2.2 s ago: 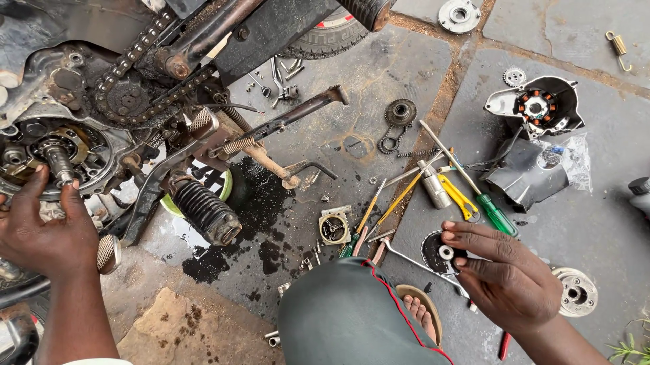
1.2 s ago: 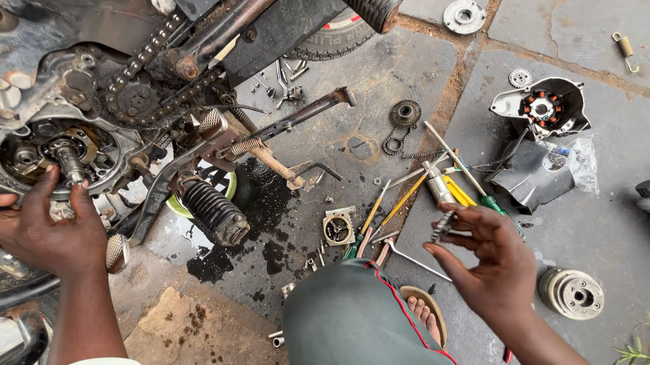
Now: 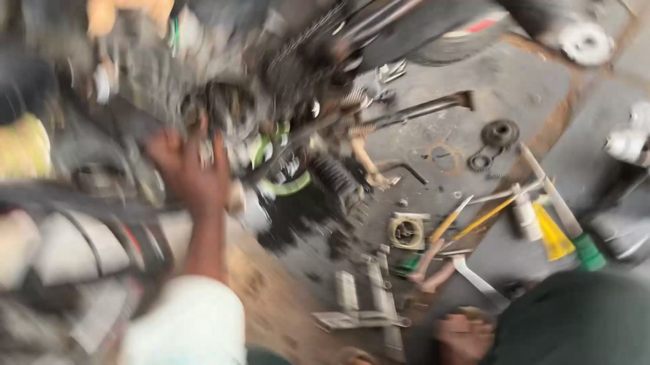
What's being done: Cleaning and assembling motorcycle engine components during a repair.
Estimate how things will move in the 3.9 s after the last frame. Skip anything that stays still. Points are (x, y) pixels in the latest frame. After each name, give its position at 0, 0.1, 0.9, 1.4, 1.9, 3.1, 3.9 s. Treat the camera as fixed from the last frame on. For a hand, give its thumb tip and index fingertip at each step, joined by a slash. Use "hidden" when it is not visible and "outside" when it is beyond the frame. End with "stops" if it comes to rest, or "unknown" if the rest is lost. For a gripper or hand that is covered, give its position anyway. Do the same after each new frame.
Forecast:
left hand: (188, 166)/(172, 155) (196, 173)/(177, 167) (124, 138)/(98, 135) (144, 148)/(128, 134) (145, 149)/(126, 142) (126, 164)/(118, 153) (145, 165)/(122, 134)
right hand: outside/(521, 346) outside (311, 296)/(297, 277) (203, 182)/(168, 132) (192, 189)/(181, 140) (194, 177)/(169, 131) (195, 186)/(168, 124)

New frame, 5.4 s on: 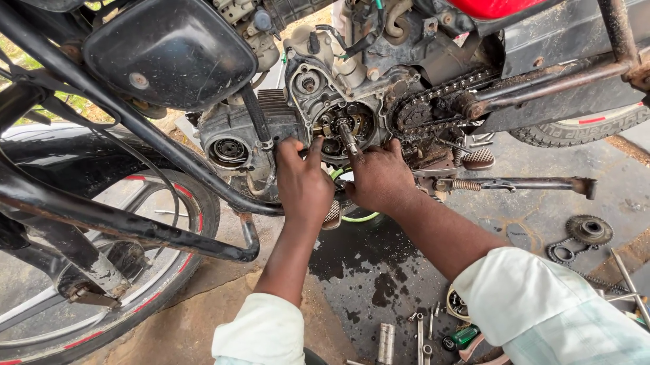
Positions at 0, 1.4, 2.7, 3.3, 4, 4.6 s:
left hand: (311, 167)/(318, 142) (318, 153)/(315, 135) (315, 162)/(327, 143) (370, 244)/(370, 229) (330, 154)/(255, 137) (325, 143)/(251, 134)
right hand: (350, 188)/(357, 151) (349, 189)/(359, 158) (350, 188)/(362, 160) (396, 284)/(375, 218) (380, 186)/(380, 153) (369, 187)/(372, 161)

